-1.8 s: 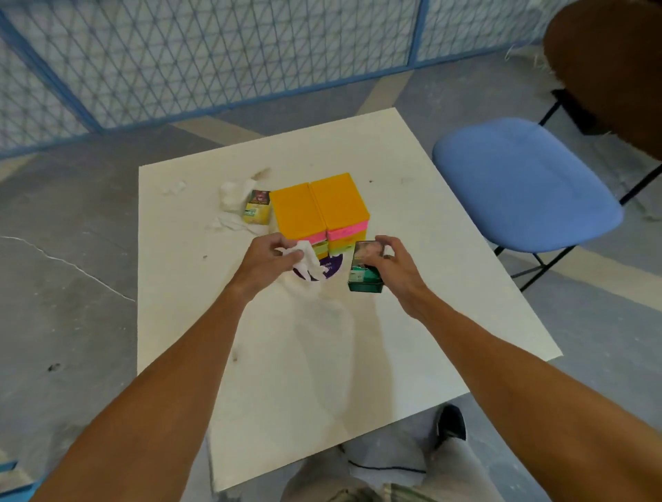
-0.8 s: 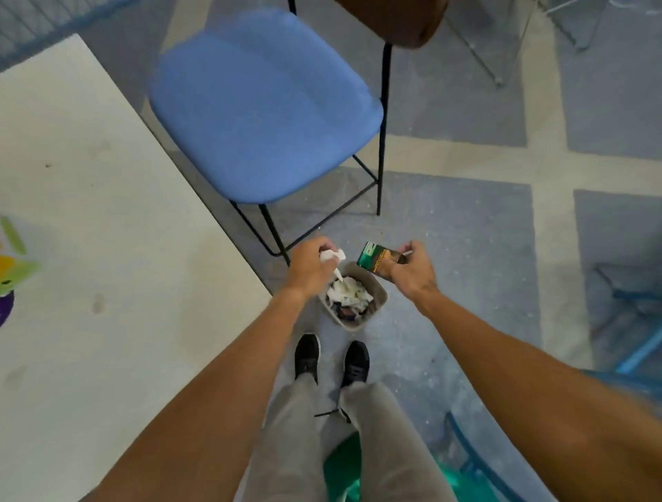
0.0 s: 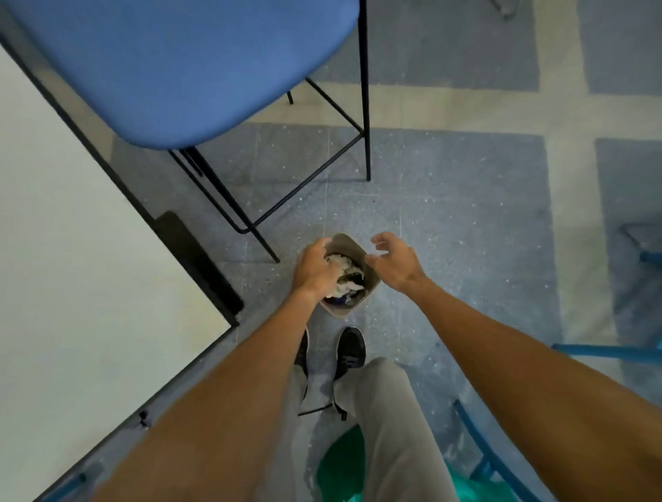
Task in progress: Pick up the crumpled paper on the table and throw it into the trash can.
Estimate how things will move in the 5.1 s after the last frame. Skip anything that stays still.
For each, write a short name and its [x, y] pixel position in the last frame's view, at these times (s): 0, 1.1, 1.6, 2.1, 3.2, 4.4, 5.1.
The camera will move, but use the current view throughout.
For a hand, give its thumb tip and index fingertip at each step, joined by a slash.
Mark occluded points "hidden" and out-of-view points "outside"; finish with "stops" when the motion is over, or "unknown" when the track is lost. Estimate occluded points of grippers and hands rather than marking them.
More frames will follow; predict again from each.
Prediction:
small white tissue wad: outside outside outside outside outside outside [273, 166]
twisted white tissue strip: outside outside outside outside outside outside [176, 183]
left hand: [335, 260]/[331, 239] outside outside outside outside outside [131, 173]/[151, 163]
right hand: [367, 256]/[372, 243] outside outside outside outside outside [287, 168]/[277, 156]

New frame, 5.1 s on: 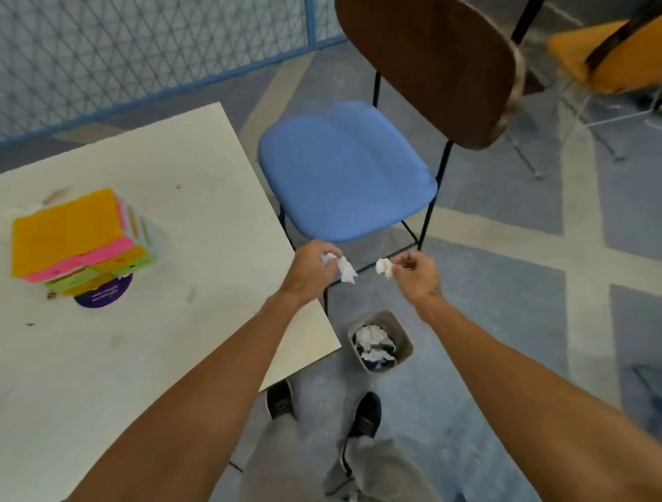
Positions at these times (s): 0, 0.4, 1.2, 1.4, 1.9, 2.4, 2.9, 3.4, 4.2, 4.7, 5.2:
small white tissue wad: [385, 267] [412, 322] hidden hidden hidden hidden hidden hidden hidden hidden hidden
twisted white tissue strip: [342, 267] [389, 307] hidden hidden hidden hidden hidden hidden hidden hidden hidden
yellow cigarette pack: [17, 236] [17, 236] [17, 236] [17, 236] [17, 236] [17, 236] [17, 236] [56, 229] [27, 194] [59, 200] [50, 193]
folded white tissue: [10, 220] [10, 220] [10, 220] [10, 220] [10, 220] [10, 220] [10, 220] [10, 220] [10, 220] [25, 219] [6, 216]
left hand: [331, 261]/[339, 258] [390, 307]/[393, 306] [394, 308]/[393, 293] [390, 284]/[391, 267] [229, 247]/[226, 222] outside [8, 245]/outside [58, 239]/[30, 226] outside [12, 232]/[3, 223] outside
right hand: [394, 271]/[392, 266] [422, 325]/[418, 321] [415, 312]/[415, 300] [407, 284]/[406, 269] [269, 239]/[265, 222] [55, 241]/[50, 224] [8, 212]/[3, 200] [12, 200]/[7, 192] outside/[2, 169] [4, 194]/[17, 169] outside

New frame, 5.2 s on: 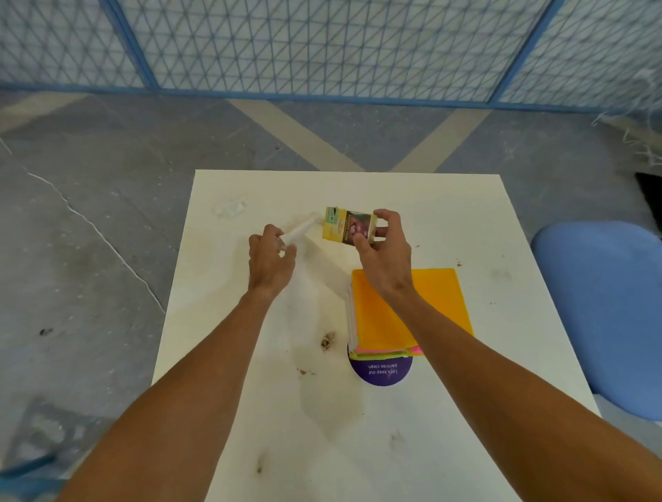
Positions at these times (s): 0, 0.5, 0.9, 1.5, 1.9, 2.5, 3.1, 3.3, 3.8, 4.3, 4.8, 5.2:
yellow cigarette pack: [349, 227] [405, 234] [565, 286] [639, 474] [568, 495] [528, 475] stops
folded white tissue: [298, 231] [350, 217] [529, 289] [614, 468] [554, 485] [521, 476] [521, 476] hidden hidden hidden hidden hidden
small white tissue scrap: [230, 208] [230, 208] [230, 208] [230, 208] [230, 208] [230, 208] [230, 208] [230, 208] [230, 208] [230, 208] [237, 209] [239, 225]
left hand: [292, 243]/[284, 235] [360, 245]/[345, 241] [617, 367]/[590, 372] outside outside outside [655, 469]/[636, 417] [556, 434]/[536, 385] [286, 302]/[274, 274] [243, 236]/[234, 214] [238, 214]/[238, 199] [242, 228]/[239, 225]
right hand: [360, 233]/[375, 213] [447, 259]/[466, 238] outside outside outside outside outside [609, 432]/[591, 390] [369, 308]/[362, 274] [300, 258]/[296, 234] [292, 245]/[289, 225] [290, 243]/[286, 225]

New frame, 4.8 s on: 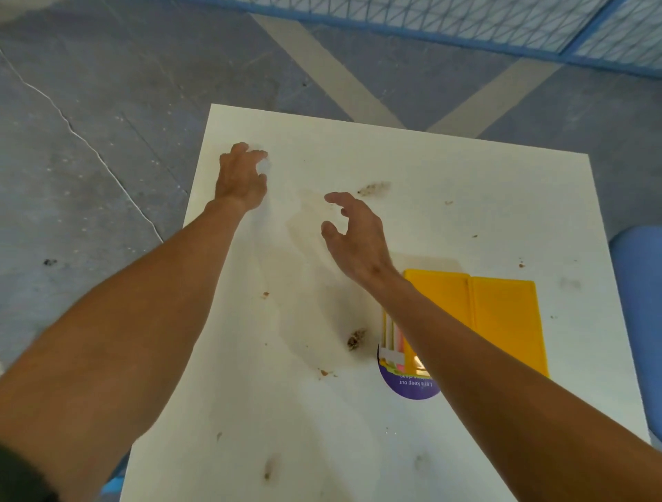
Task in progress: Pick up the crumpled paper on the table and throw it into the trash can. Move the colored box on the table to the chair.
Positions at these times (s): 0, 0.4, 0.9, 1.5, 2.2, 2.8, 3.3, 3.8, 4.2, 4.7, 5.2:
small white tissue scrap: [260, 162] [262, 187] [315, 303] outside outside outside outside hidden hidden hidden hidden
left hand: [260, 170]/[261, 150] [266, 191]/[262, 186] [313, 313]/[313, 303] outside outside outside outside outside outside outside [480, 431]/[456, 387]
right hand: [329, 224]/[327, 197] [328, 223]/[325, 198] [367, 314]/[363, 276] outside outside outside outside outside outside outside [600, 434]/[593, 385]

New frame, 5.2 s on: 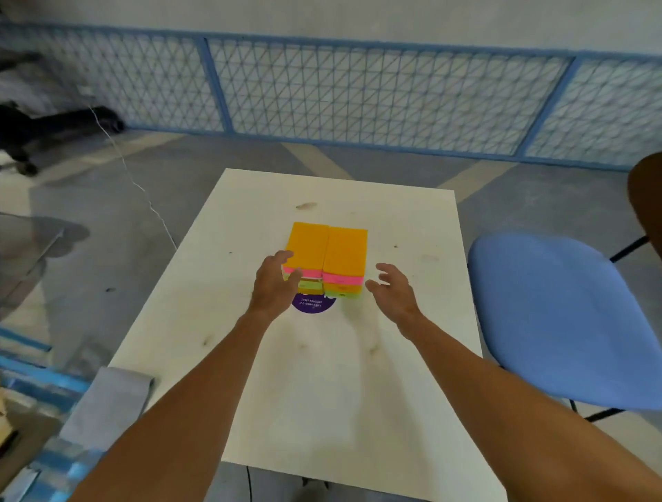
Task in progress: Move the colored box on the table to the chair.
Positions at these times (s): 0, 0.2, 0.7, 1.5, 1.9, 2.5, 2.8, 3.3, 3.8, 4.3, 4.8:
colorful mini drawer box with orange top: [345, 260] [345, 260] [355, 267] [408, 265] [496, 268] [601, 291] [601, 293] [598, 291] [604, 292] stops
left hand: [298, 268]/[293, 253] [307, 245]/[304, 232] [322, 251]/[324, 237] [393, 248]/[397, 257] [490, 247]/[485, 255] [612, 280]/[606, 282] [617, 288]/[610, 287] [603, 280]/[591, 281] [499, 240]/[483, 234] [332, 221]/[324, 208] [299, 242]/[292, 231]
right hand: [368, 281]/[376, 265] [361, 264]/[373, 259] [369, 273]/[371, 278] [433, 270]/[434, 273] [533, 275]/[527, 274] [654, 303]/[643, 294] [656, 306]/[642, 295] [661, 298]/outside [538, 256]/[541, 243] [381, 243]/[388, 231] [322, 251]/[331, 244]

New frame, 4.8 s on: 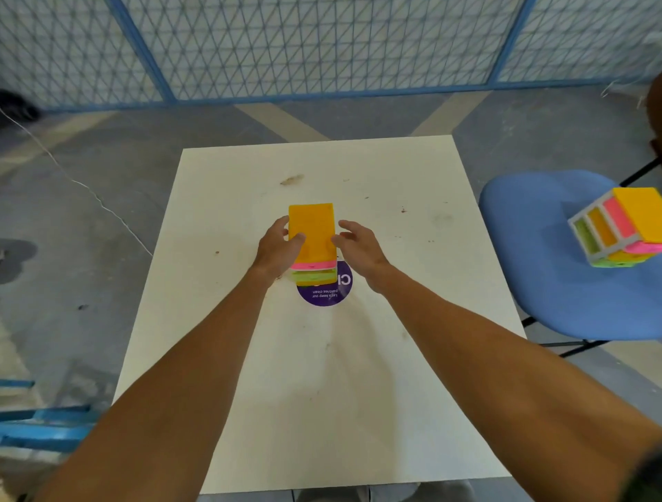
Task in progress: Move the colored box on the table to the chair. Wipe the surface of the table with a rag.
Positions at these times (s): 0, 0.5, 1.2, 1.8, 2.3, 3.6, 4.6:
colorful mini drawer box with orange top: [312, 241] [341, 226] [512, 214] [539, 223] [531, 228] [547, 224] [547, 224]
left hand: [302, 229]/[289, 216] [329, 226]/[328, 214] [534, 206]/[524, 197] [582, 215]/[573, 207] [576, 220]/[573, 213] [485, 225]/[464, 206] [215, 381]/[213, 362]
right hand: [334, 236]/[339, 224] [366, 230]/[356, 220] [590, 218]/[571, 206] [623, 225]/[614, 214] [616, 235]/[612, 208] [539, 226]/[540, 202] [291, 360]/[289, 362]

